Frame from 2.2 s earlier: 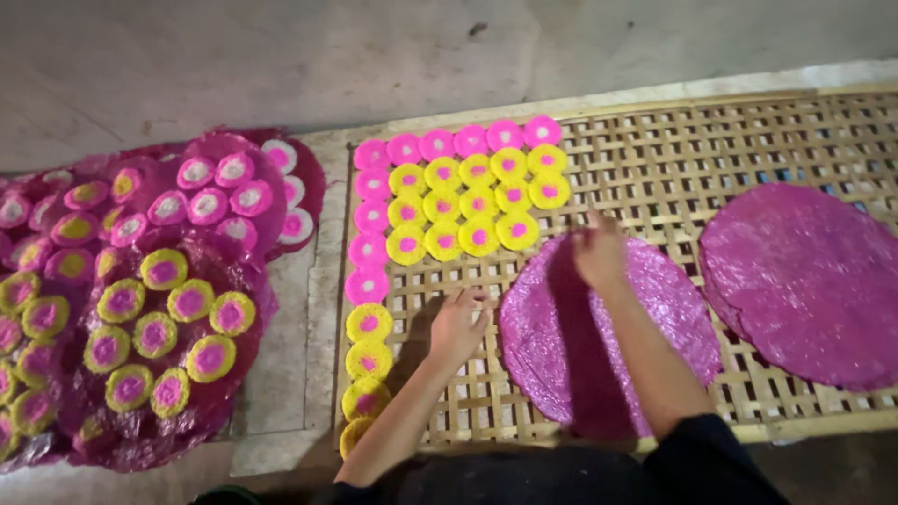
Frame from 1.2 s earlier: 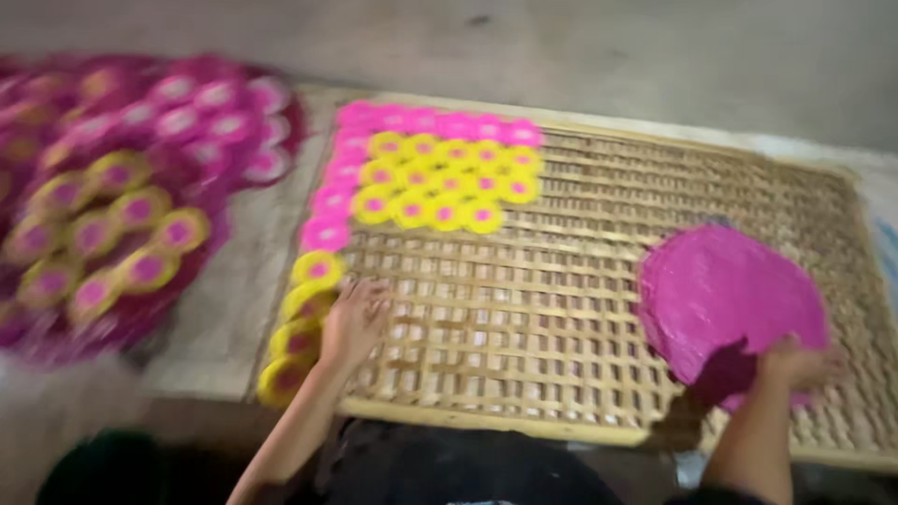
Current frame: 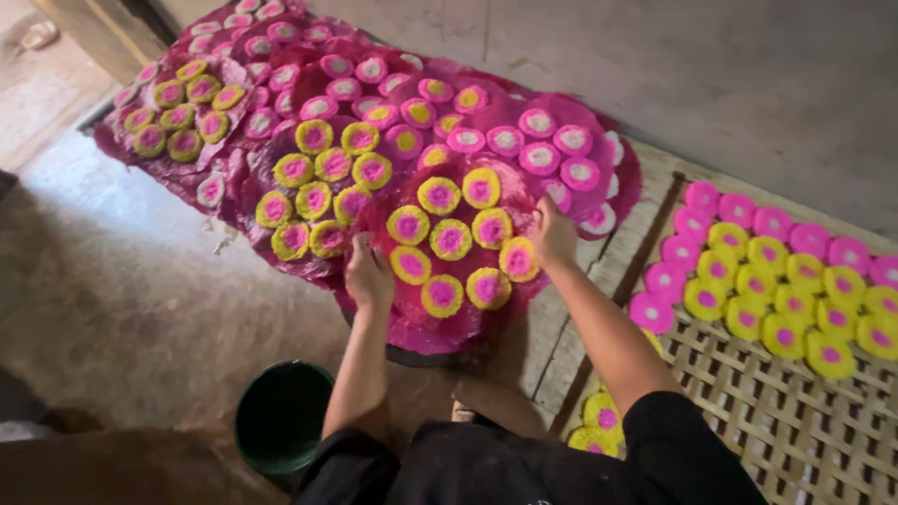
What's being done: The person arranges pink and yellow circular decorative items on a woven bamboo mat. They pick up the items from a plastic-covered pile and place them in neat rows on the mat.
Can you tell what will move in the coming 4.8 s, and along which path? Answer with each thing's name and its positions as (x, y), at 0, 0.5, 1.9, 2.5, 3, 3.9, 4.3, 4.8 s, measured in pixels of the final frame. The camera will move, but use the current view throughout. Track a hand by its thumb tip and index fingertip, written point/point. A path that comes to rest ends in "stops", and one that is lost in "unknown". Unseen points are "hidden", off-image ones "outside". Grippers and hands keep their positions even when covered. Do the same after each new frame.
dark magenta round plastic sheet: (452, 264) (670, 398) (735, 481) (735, 481) (735, 481) (735, 481) (735, 481) (739, 489)
yellow disc with pink center: (481, 188) (722, 324) (853, 384) (863, 381) stops
yellow disc with pink center: (439, 195) (676, 327) (758, 415) (786, 427) (670, 339) (695, 343) stops
yellow disc with pink center: (408, 224) (627, 330) (693, 416) stops
yellow disc with pink center: (450, 238) (669, 380) (733, 467) stops
yellow disc with pink center: (410, 264) (609, 374) (671, 463) stops
yellow disc with pink center: (491, 227) (728, 384) (809, 504) stops
yellow disc with pink center: (442, 295) (638, 442) outside stops
yellow disc with pink center: (519, 260) (754, 441) outside stops
yellow disc with pink center: (487, 288) (699, 470) outside stops
left hand: (376, 247)/(370, 234) (580, 333)/(584, 323) (727, 399)/(726, 381) (786, 437)/(775, 421) (668, 395)/(664, 377) (655, 326)/(649, 308) (653, 320)/(649, 308) (652, 378)/(649, 359)
right hand: (534, 209)/(537, 209) (804, 383)/(807, 375) (863, 387)/(866, 374) (809, 415)/(765, 419) (662, 331)/(656, 312) outside outside outside

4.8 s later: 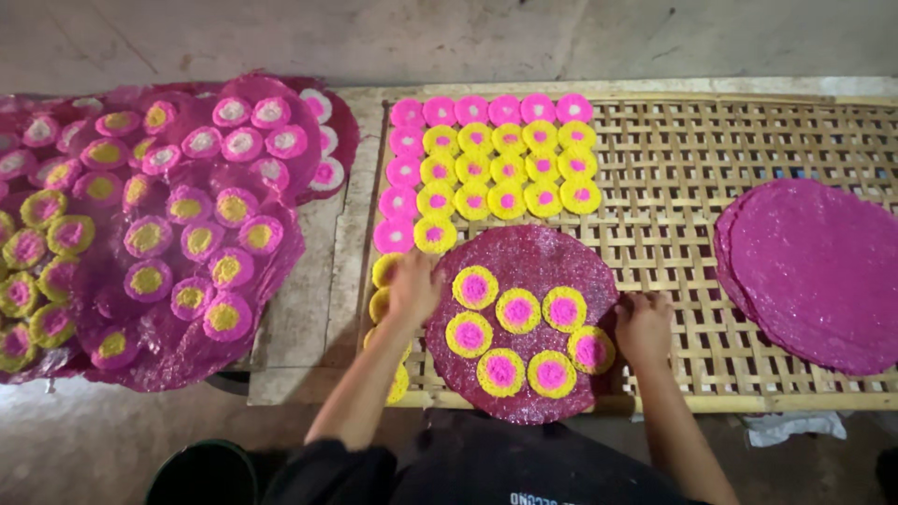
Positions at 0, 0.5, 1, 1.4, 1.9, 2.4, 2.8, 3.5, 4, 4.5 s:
dark magenta round plastic sheet: (523, 323) (571, 313) (624, 304) stops
yellow disc with pink center: (474, 288) (518, 281) (565, 277) (594, 306) (474, 230) stops
yellow disc with pink center: (518, 310) (563, 304) (615, 292) (615, 292) (615, 292) (615, 292) (617, 296) (516, 228) stops
yellow disc with pink center: (469, 334) (514, 329) (569, 326) (569, 326) (569, 326) (569, 326) (569, 326) (569, 326) (568, 319) (536, 311)
yellow disc with pink center: (564, 309) (612, 301) (661, 288) stops
yellow disc with pink center: (501, 372) (548, 366) (610, 359) stops
yellow disc with pink center: (591, 349) (636, 342) (696, 330) stops
yellow disc with pink center: (551, 373) (602, 367) (663, 357) stops
left hand: (440, 274)/(432, 260) (458, 301)/(462, 280) (556, 276)/(547, 245) (604, 328)/(599, 289) (464, 261)/(453, 242) (551, 274)/(552, 258) (617, 301)/(603, 285) (514, 281)/(506, 262) (558, 325)/(552, 300) (530, 331)/(520, 307)
right hand: (621, 307)/(630, 296) (669, 293)/(668, 287) (609, 298)/(608, 291) (609, 290)/(588, 286) (480, 230)/(481, 212) (585, 241)/(588, 222) (648, 325)/(642, 317) (515, 229)/(516, 214) (593, 271)/(595, 252) (547, 316)/(530, 310)

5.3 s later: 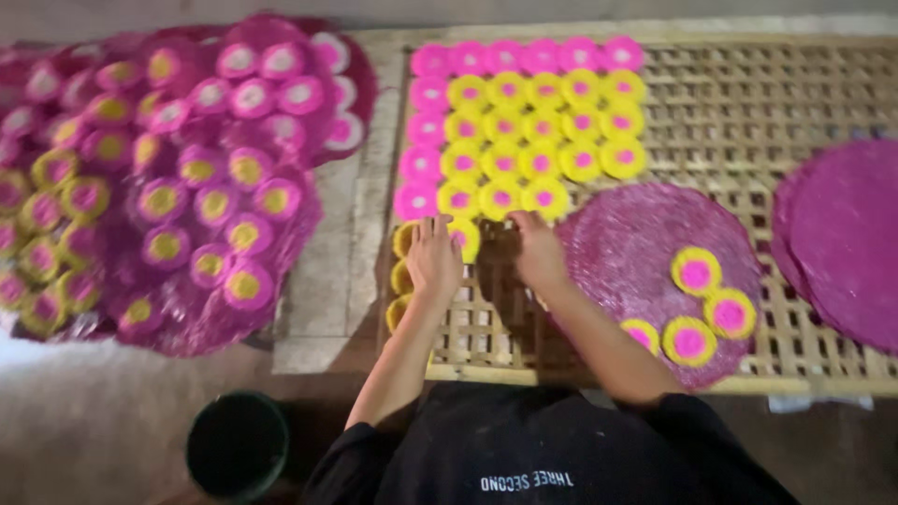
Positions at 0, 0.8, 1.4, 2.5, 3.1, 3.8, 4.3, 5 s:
yellow disc with pink center: (696, 271) (696, 265) (724, 252) (458, 286) stops
yellow disc with pink center: (637, 338) (637, 338) (637, 338) (637, 338) (620, 354) (445, 329) (466, 330) (466, 330)
yellow disc with pink center: (730, 313) (730, 313) (730, 313) (730, 313) (730, 313) (730, 313) (722, 307) (547, 331)
left hand: (457, 241)/(450, 216) (612, 282)/(615, 265) (540, 302)/(543, 286) (552, 309)/(552, 295) (622, 388)/(617, 354) (429, 334)/(417, 314) (541, 309)/(542, 290) (539, 331)/(548, 318)
right hand: (522, 242)/(513, 218) (727, 239)/(722, 241) (729, 246)/(729, 242) (630, 291)/(640, 277) (648, 346)/(621, 353) (447, 328)/(453, 299) (731, 304)/(743, 283) (583, 352)/(587, 320)

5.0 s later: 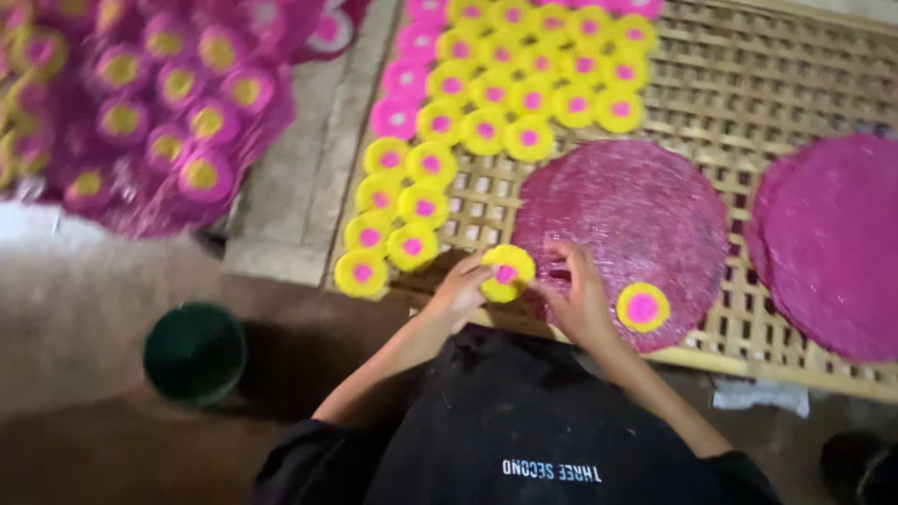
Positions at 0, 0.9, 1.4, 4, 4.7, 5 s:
yellow disc with pink center: (507, 272) (415, 283) (390, 297) stops
yellow disc with pink center: (641, 307) (641, 307) (641, 308) (460, 185) stops
pink round plastic sheet: (180, 123) (180, 123) (180, 123) (180, 123) (203, 143) (181, 139)
pink disc with yellow center: (122, 121) (122, 121) (122, 121) (122, 121) (125, 139) (109, 131)
pink disc with yellow center: (121, 70) (121, 70) (121, 70) (121, 70) (128, 87) (124, 91)
pink disc with yellow center: (166, 146) (166, 146) (166, 146) (166, 146) (194, 165) (175, 171)
pink disc with yellow center: (167, 43) (167, 43) (167, 43) (167, 43) (174, 55) (167, 69)
pink disc with yellow center: (178, 84) (178, 84) (178, 84) (178, 84) (197, 100) (186, 111)
pink disc with yellow center: (219, 49) (219, 49) (219, 49) (219, 49) (227, 63) (203, 66)
pink disc with yellow center: (247, 88) (247, 88) (247, 88) (247, 88) (270, 103) (243, 102)
pink disc with yellow center: (210, 122) (210, 122) (210, 122) (210, 122) (233, 136) (216, 149)
pink disc with yellow center: (203, 174) (203, 174) (203, 174) (203, 174) (242, 191) (227, 199)
left hand: (494, 265)/(507, 256) (423, 272)/(421, 250) (622, 316)/(617, 313) (158, 214)/(135, 208) (119, 134)/(110, 141) (81, 106)/(86, 113)
right hand: (530, 286)/(540, 255) (482, 273)/(494, 247) (643, 309)/(658, 306) (520, 130)/(523, 109) (299, 74)/(304, 68) (281, 65)/(284, 62)

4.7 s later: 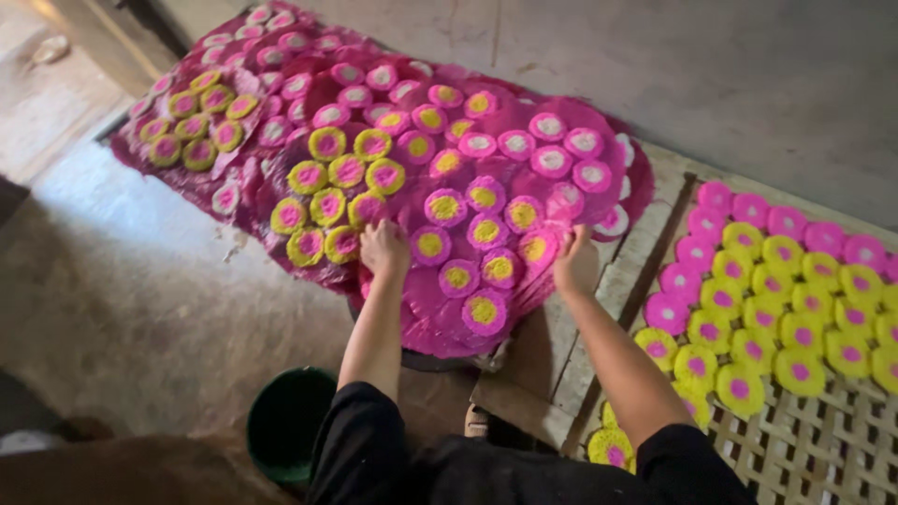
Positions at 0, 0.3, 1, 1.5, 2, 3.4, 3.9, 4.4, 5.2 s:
pink round plastic sheet: (474, 264) (479, 265) outside outside stops
pink disc with yellow center: (429, 245) (440, 248) outside outside outside (672, 427) stops
pink disc with yellow center: (445, 208) (456, 218) outside outside outside outside (652, 472) (685, 475) (664, 469)
pink disc with yellow center: (459, 278) (466, 288) outside outside outside outside outside outside outside
pink disc with yellow center: (485, 195) (490, 210) outside outside stops
pink disc with yellow center: (487, 231) (495, 247) outside outside stops
pink disc with yellow center: (523, 213) (525, 220) outside outside stops
pink disc with yellow center: (536, 250) (536, 252) outside outside stops
pink disc with yellow center: (500, 267) (502, 282) outside outside outside stops
pink disc with yellow center: (484, 311) (492, 324) outside outside stops
left hand: (400, 228)/(390, 229) (413, 214)/(410, 217) (855, 445)/(846, 439) outside/(833, 482) outside outside/(814, 495) (644, 471)/(634, 451) (700, 487)/(703, 459) outside
right hand: (567, 235)/(572, 231) (574, 233)/(575, 230) outside outside outside/(825, 502) outside (674, 477)/(669, 458) (776, 496)/(792, 479) outside

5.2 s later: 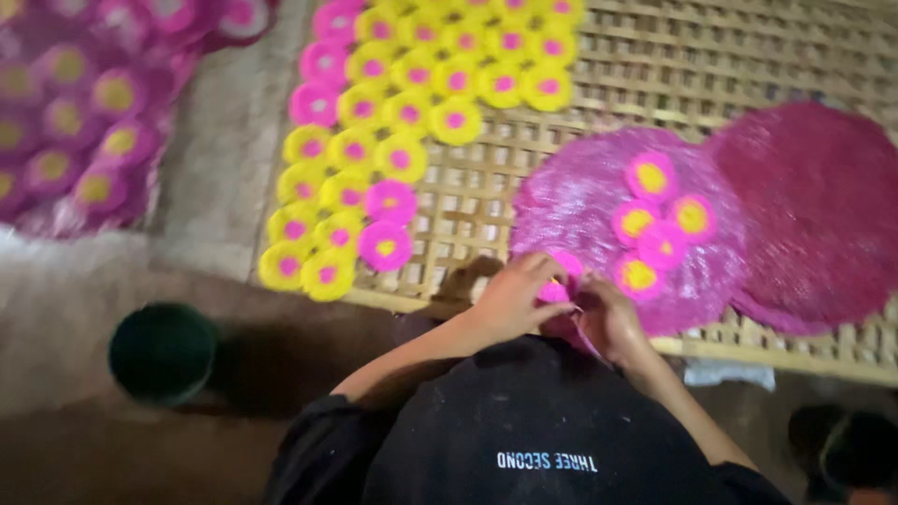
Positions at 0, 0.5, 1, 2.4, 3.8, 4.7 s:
pink disc with yellow center: (560, 278) (379, 295) (401, 287) hidden hidden (397, 295)
pink disc with yellow center: (650, 177) (650, 177) (650, 177) (512, 144) hidden (511, 140)
pink disc with yellow center: (636, 222) (636, 222) (636, 222) (636, 222) (563, 146) (555, 141)
pink disc with yellow center: (692, 216) (692, 216) (692, 216) (692, 216) (692, 216) (709, 221)
left hand: (563, 310)/(555, 285) (355, 301)/(350, 291) (397, 261)/(389, 243) (495, 151)/(488, 133) (545, 137)/(542, 130) (648, 234)/(641, 213)
right hand: (587, 275)/(578, 271) (388, 298)/(382, 269) (485, 247)/(489, 218) (519, 150)/(528, 130) (575, 151)/(578, 140) (718, 234)/(724, 225)

